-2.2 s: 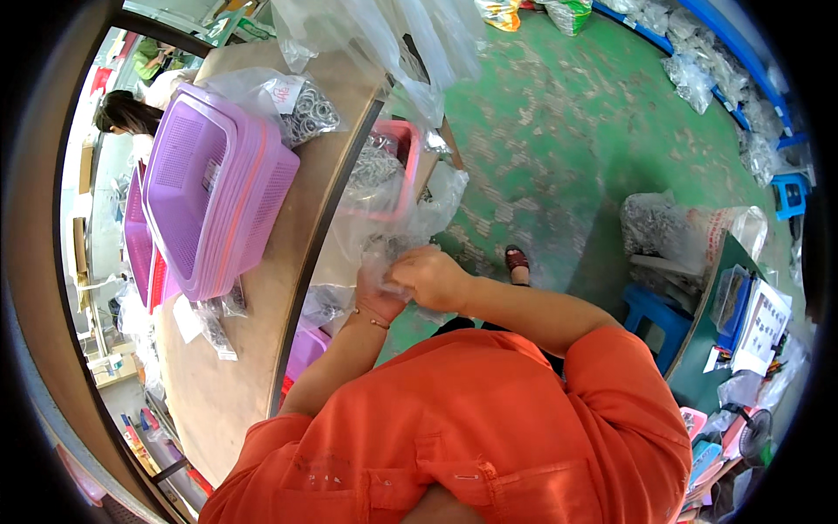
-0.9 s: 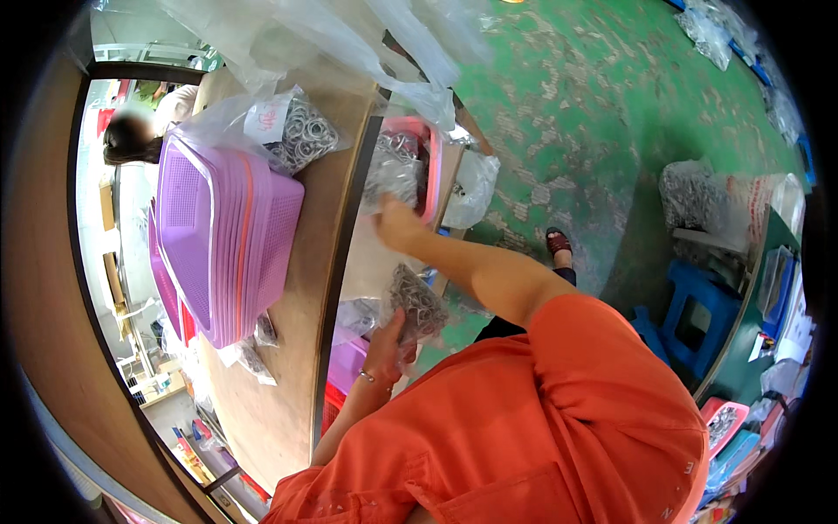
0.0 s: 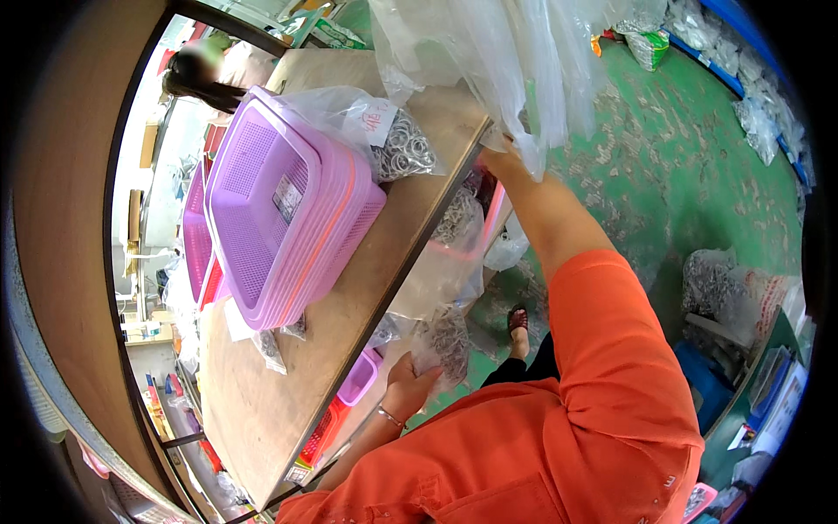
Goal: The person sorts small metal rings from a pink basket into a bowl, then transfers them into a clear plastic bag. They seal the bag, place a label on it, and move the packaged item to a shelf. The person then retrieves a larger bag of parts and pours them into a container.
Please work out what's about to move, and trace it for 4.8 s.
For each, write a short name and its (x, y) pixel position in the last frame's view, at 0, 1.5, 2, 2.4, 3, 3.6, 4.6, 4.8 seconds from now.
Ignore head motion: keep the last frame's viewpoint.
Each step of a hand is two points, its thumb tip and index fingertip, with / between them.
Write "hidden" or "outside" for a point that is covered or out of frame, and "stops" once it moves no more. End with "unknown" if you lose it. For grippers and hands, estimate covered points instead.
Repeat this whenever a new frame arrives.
clear plastic bag of silver metal parts: (443, 345) (603, 344) (711, 353) (751, 345) (803, 300) hidden hidden hidden
smaller clear bag of dark metal parts: hidden (687, 399) (734, 448) (745, 448) stops
left hand: (439, 369)/(426, 362) (614, 340)/(624, 317) (723, 348)/(732, 330) (768, 340)/(771, 326) unknown
right hand: (468, 134)/(468, 128) (712, 410)/(706, 408) (740, 464)/(740, 459) (735, 476)/(739, 478) (800, 304)/(801, 299) unknown

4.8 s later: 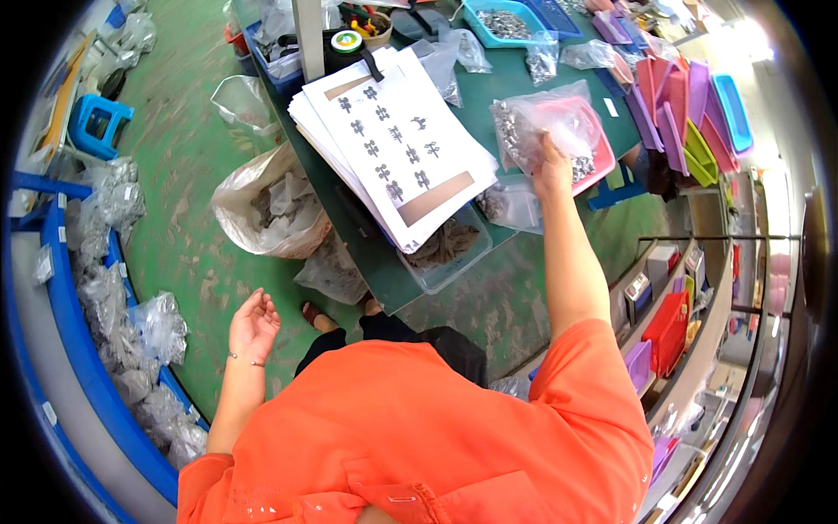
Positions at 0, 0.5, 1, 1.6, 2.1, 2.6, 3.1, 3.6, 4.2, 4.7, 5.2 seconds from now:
clear plastic bag of silver metal parts: (542, 131) (499, 133) stops
large clear bag with a few shiny metal rings: hidden hidden (253, 224) (274, 240) (245, 224) (203, 214) (153, 257) (165, 269) (172, 263) (179, 269) (182, 267)
translucent handled bag of small metal parts: (285, 199) (285, 199) (285, 199) (285, 199) (285, 199) (285, 199) (299, 192) (290, 192) (277, 179) (291, 193) (312, 199)
left hand: (258, 294)/(261, 290) (259, 285)/(257, 282) (241, 210)/(221, 198) (229, 206)/(226, 210) (225, 199)/(219, 203) (199, 217)/(205, 217) (113, 232)/(120, 229) (128, 256)/(137, 256) (135, 251)/(136, 253) (144, 262)/(144, 263) (150, 266)/(148, 265)
right hand: (543, 136)/(537, 133) (545, 170)/(553, 156) (283, 263)/(279, 235) (306, 247)/(310, 241) (266, 256)/(271, 258) (200, 245)/(204, 244) (296, 198)/(321, 203) (290, 235)/(287, 237) (283, 217)/(281, 213) (300, 216)/(317, 211) (307, 209)/(310, 212)

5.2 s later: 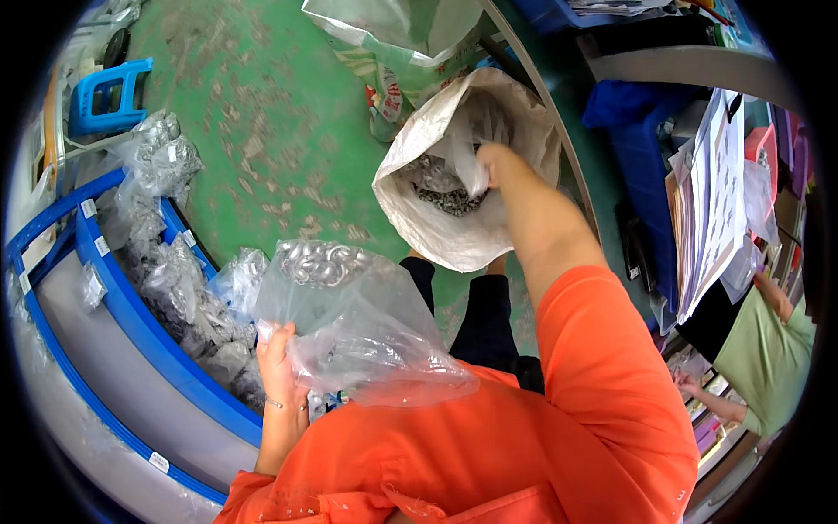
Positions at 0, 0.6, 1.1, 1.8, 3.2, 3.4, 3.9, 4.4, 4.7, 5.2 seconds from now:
smaller clear bag of dark metal parts: (741, 270) (741, 270) (741, 270) (741, 270) (741, 270) (741, 270) (741, 270) (715, 235) (722, 237) (726, 249)
white woven sack: (463, 170) (463, 170) (437, 151) (454, 201) (439, 152) (450, 158) (468, 178) stops
large clear bag with a few shiny metal rings: (354, 321) (358, 314) (381, 327) (472, 330) (463, 128) stops
translucent handled bag of small metal parts: (471, 141) (449, 149) (443, 161) stops
left hand: (286, 325)/(282, 325) (296, 321)/(292, 316) (312, 330)/(307, 327) (314, 350)/(346, 336) (373, 197)/(375, 201) (369, 206)/(368, 213) (402, 219)/(398, 214) (544, 269)/(539, 266) (601, 293)/(594, 293) (607, 300)/(600, 299)
right hand: (471, 157)/(470, 159) (428, 162)/(436, 158) (462, 251)/(463, 233) (442, 330)/(429, 317) (521, 196)/(530, 181) (539, 218)/(543, 208) (756, 270)/(766, 262) (727, 254)/(728, 254) (737, 256)/(734, 253) (726, 275)/(726, 272)

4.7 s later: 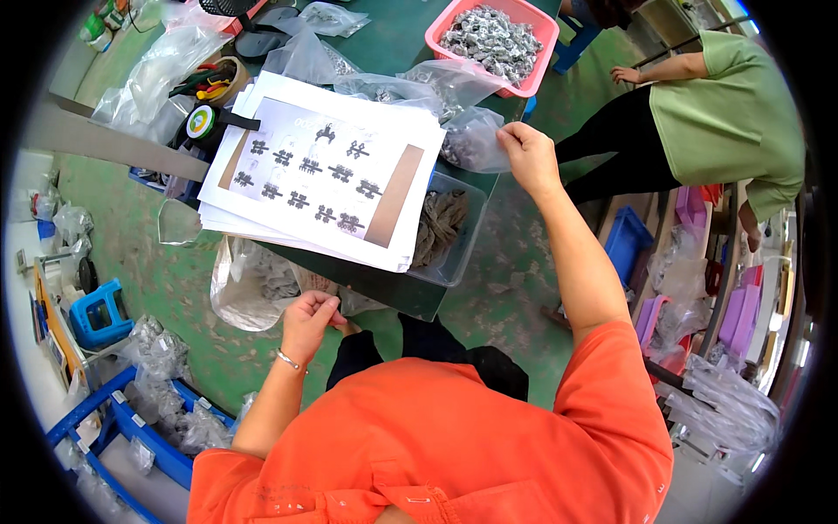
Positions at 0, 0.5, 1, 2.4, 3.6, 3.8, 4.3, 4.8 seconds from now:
smaller clear bag of dark metal parts: (474, 140) (471, 147) (479, 152) (474, 157) stops
small clear zip bag: hidden hidden hidden (351, 306) (393, 307) (395, 307) (356, 331) (310, 346)
left hand: (334, 299)/(335, 302) (335, 302)/(334, 304) (345, 307)/(347, 308) (332, 322)/(313, 302) (380, 315)/(383, 318) (382, 318)/(380, 321) (350, 323)/(364, 301) (285, 340)/(310, 315)
right hand: (501, 135)/(502, 136) (489, 168)/(483, 166) (516, 142)/(518, 141) (376, 308)/(374, 306) (384, 326)/(391, 325) (389, 329)/(396, 327) (369, 355)/(368, 354) (350, 334)/(349, 326)

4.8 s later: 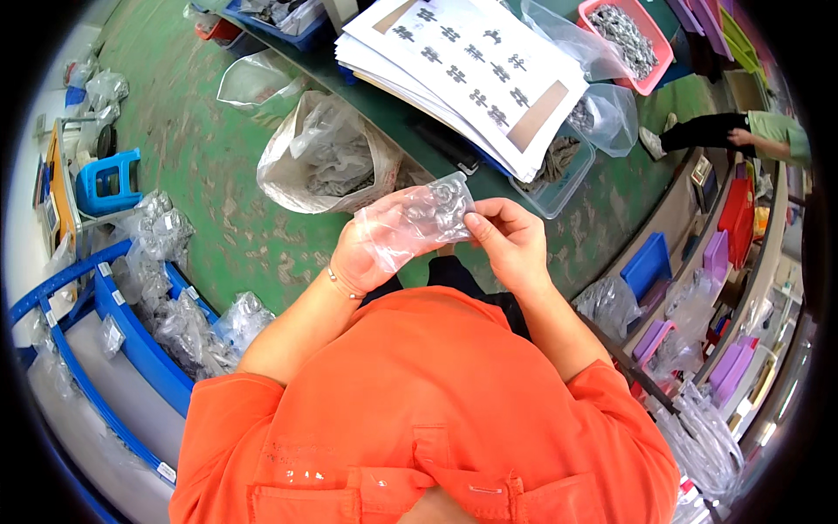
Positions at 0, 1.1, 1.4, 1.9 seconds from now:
small clear zip bag: (416, 221) (495, 202) (602, 267) (616, 170)
left hand: (395, 204)/(426, 188) (368, 178)/(370, 188) (339, 170)/(340, 167) (347, 165)/(350, 160)
right hand: (469, 219)/(466, 213) (546, 206)/(544, 207) (625, 218)/(631, 211) (622, 107)/(633, 107)

